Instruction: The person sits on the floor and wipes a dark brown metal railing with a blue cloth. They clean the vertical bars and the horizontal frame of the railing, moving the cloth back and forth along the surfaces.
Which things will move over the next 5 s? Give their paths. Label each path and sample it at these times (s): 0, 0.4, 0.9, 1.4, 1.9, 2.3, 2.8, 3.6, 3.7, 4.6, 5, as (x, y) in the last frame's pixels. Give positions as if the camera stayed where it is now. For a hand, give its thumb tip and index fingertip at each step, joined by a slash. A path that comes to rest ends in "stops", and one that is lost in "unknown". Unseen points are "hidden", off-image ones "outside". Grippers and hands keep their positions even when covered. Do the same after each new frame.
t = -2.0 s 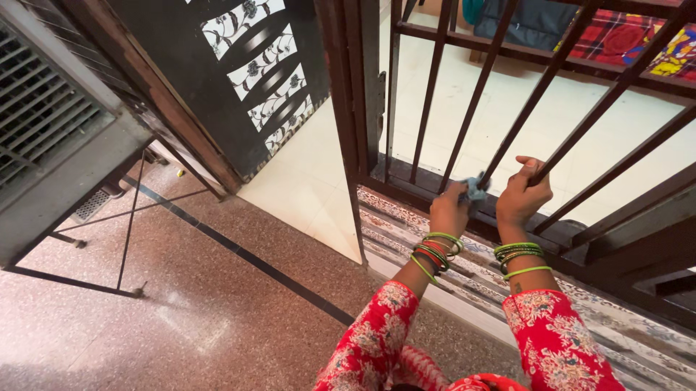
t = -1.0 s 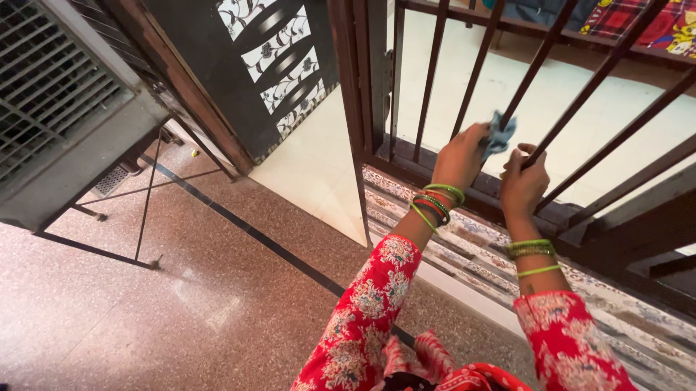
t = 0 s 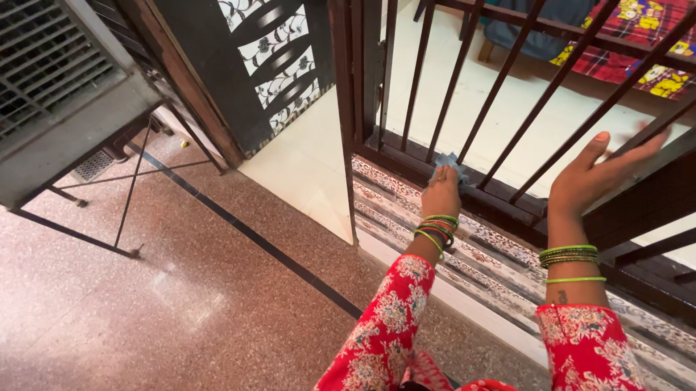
blue cloth: (449, 169) (459, 180) (479, 181) (553, 93) (531, 137) (475, 181) (494, 175) (531, 126) (510, 150) (454, 189) (375, 161)
left hand: (450, 181)/(453, 176) (461, 190)/(460, 186) (474, 188)/(475, 179) (548, 102)/(540, 93) (519, 146)/(522, 132) (467, 195)/(474, 170) (485, 176)/(483, 167) (517, 138)/(522, 107) (499, 161)/(507, 133) (443, 201)/(450, 189) (374, 170)/(372, 163)
right hand: (606, 141)/(665, 133) (623, 154)/(655, 138) (620, 151)/(648, 140) (618, 149)/(647, 135) (602, 151)/(637, 138) (500, 199)/(540, 179) (488, 213)/(527, 181) (479, 216)/(528, 185) (477, 216)/(529, 186) (485, 217)/(530, 184) (487, 217)/(535, 186)

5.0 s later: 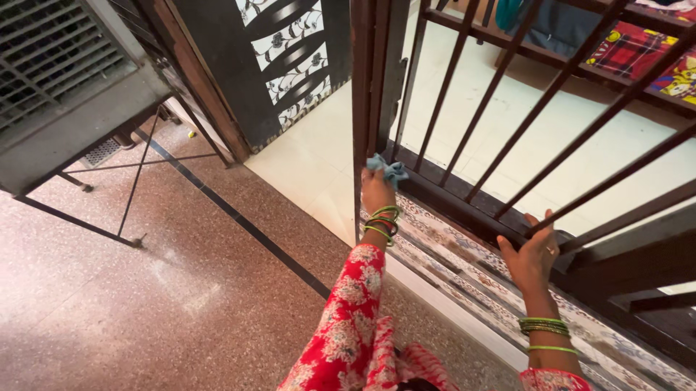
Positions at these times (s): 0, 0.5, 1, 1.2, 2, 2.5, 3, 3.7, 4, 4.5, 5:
blue cloth: (387, 171) (469, 204) (414, 181) (415, 184) (395, 183) (427, 192) (470, 214) (432, 175) (467, 210) (418, 176) (461, 210)
left hand: (386, 180)/(384, 172) (462, 217)/(471, 207) (415, 192)/(422, 180) (405, 192)/(414, 183) (404, 189)/(389, 176) (422, 200)/(424, 179) (478, 234)/(479, 214) (455, 197)/(437, 188) (470, 215)/(470, 202) (417, 182)/(412, 174) (466, 221)/(469, 206)
right hand: (499, 239)/(553, 212) (506, 240)/(562, 215) (507, 241)/(564, 216) (508, 241)/(565, 219) (507, 242)/(565, 220) (506, 241)/(565, 219) (506, 242)/(565, 221) (503, 237)/(562, 215) stops

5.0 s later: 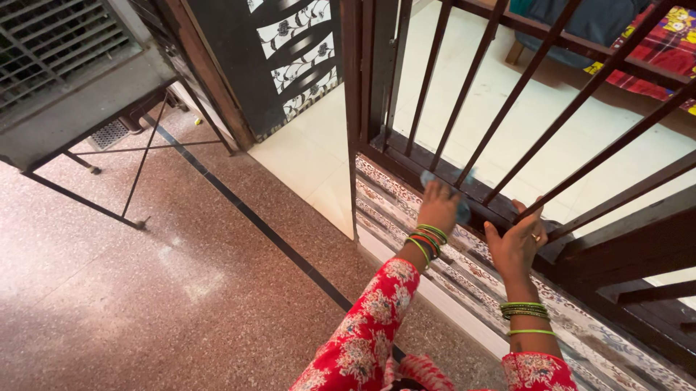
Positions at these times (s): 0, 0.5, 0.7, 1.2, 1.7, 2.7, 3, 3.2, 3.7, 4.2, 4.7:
blue cloth: (450, 198) (442, 184) (470, 207) (473, 192) (485, 148) (502, 143) (488, 164) (479, 176) (467, 181) (504, 164) (579, 72)
left hand: (455, 209)/(459, 194) (438, 195)/(444, 184) (469, 229)/(480, 215) (460, 192)/(460, 182) (483, 157)/(475, 139) (487, 141)/(487, 131) (475, 164)/(473, 152) (471, 174)/(467, 164) (479, 189)/(462, 171) (511, 176)/(504, 165) (587, 101)/(576, 75)
right hand: (486, 224)/(542, 202) (486, 226)/(542, 202) (487, 226)/(544, 203) (483, 224)/(540, 198) (481, 225)/(541, 198) (486, 225)/(543, 199) (485, 225)/(545, 199) (486, 225)/(547, 200) (486, 227)/(543, 201) (505, 214)/(535, 193) (604, 140)/(617, 116)

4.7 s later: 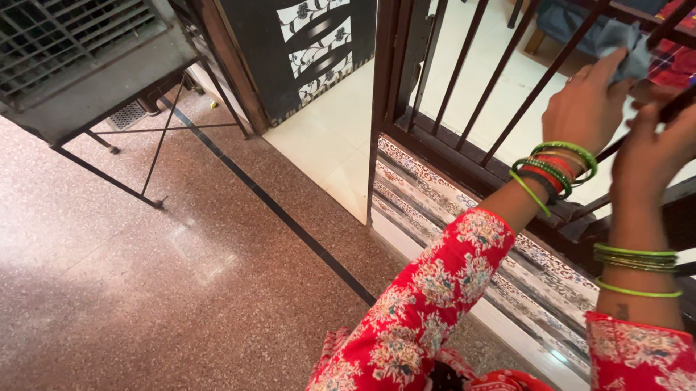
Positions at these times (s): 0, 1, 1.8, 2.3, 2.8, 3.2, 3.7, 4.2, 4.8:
blue cloth: (623, 51) (526, 164) (663, 72) (560, 150) (527, 175) (578, 133) outside (546, 181) (580, 167)
left hand: (629, 81)/(619, 54) (529, 180)/(524, 167) (657, 90)/(652, 61) (553, 168)/(552, 152) (525, 195)/(522, 183) (582, 153)/(565, 143) (658, 134)/(673, 117) (550, 199)/(550, 191) (587, 183)/(572, 174)
right hand: (644, 123)/(659, 98) (523, 206)/(573, 176) (528, 202)/(562, 183) (528, 209)/(572, 184) (528, 210)/(575, 184) (525, 209)/(574, 185) (522, 221)/(548, 193) (530, 212)/(563, 185) (544, 233)/(588, 213)

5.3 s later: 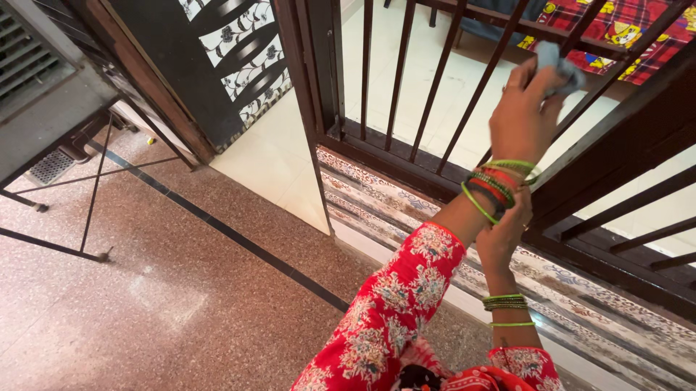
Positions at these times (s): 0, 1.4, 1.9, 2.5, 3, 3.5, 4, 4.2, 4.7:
blue cloth: (557, 70) (502, 190) (525, 179) (563, 118) (502, 189) (505, 203) (684, 60) (603, 124) (512, 199)
left hand: (563, 98)/(562, 78) (490, 196)/(493, 183) (488, 186)/(492, 176) (481, 178)/(476, 169) (478, 179)/(472, 174) stops
right hand: (477, 206)/(517, 185) (508, 199)/(514, 199) (513, 179)/(539, 168) (548, 125)/(589, 103) (495, 205)/(510, 184) (515, 215)/(519, 199) (667, 117)/(662, 90) (572, 144)/(575, 149) (500, 215)/(501, 201)

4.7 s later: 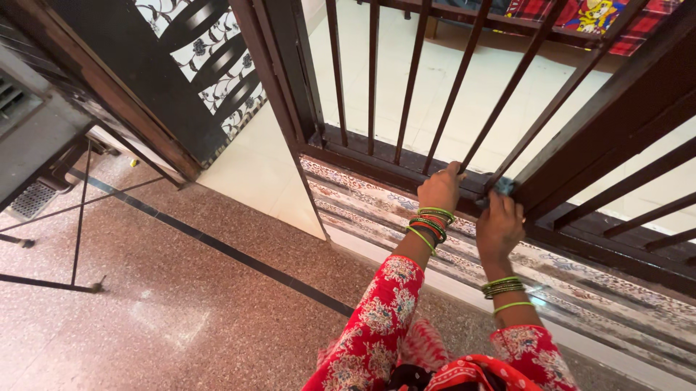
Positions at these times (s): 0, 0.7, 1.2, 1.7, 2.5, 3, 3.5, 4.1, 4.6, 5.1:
blue cloth: (501, 190) (485, 200) (508, 160) (569, 86) (488, 183) (530, 123) (604, 82) (501, 189) (498, 198) (491, 172)
left hand: (464, 173)/(457, 170) (463, 174)/(459, 170) (465, 174)/(461, 171) (466, 174)/(462, 170) (466, 174)/(459, 171) (463, 174)/(460, 170) (456, 142)/(451, 132) (462, 130)/(455, 124) stops
right hand: (491, 207)/(491, 193) (483, 203)/(490, 195) (512, 161)/(528, 154) (573, 79)/(600, 74) (481, 187)/(485, 189) (519, 128)/(529, 127) (598, 102)/(602, 103) (494, 192)/(494, 197) (476, 209)/(499, 194) (478, 175)/(479, 178)

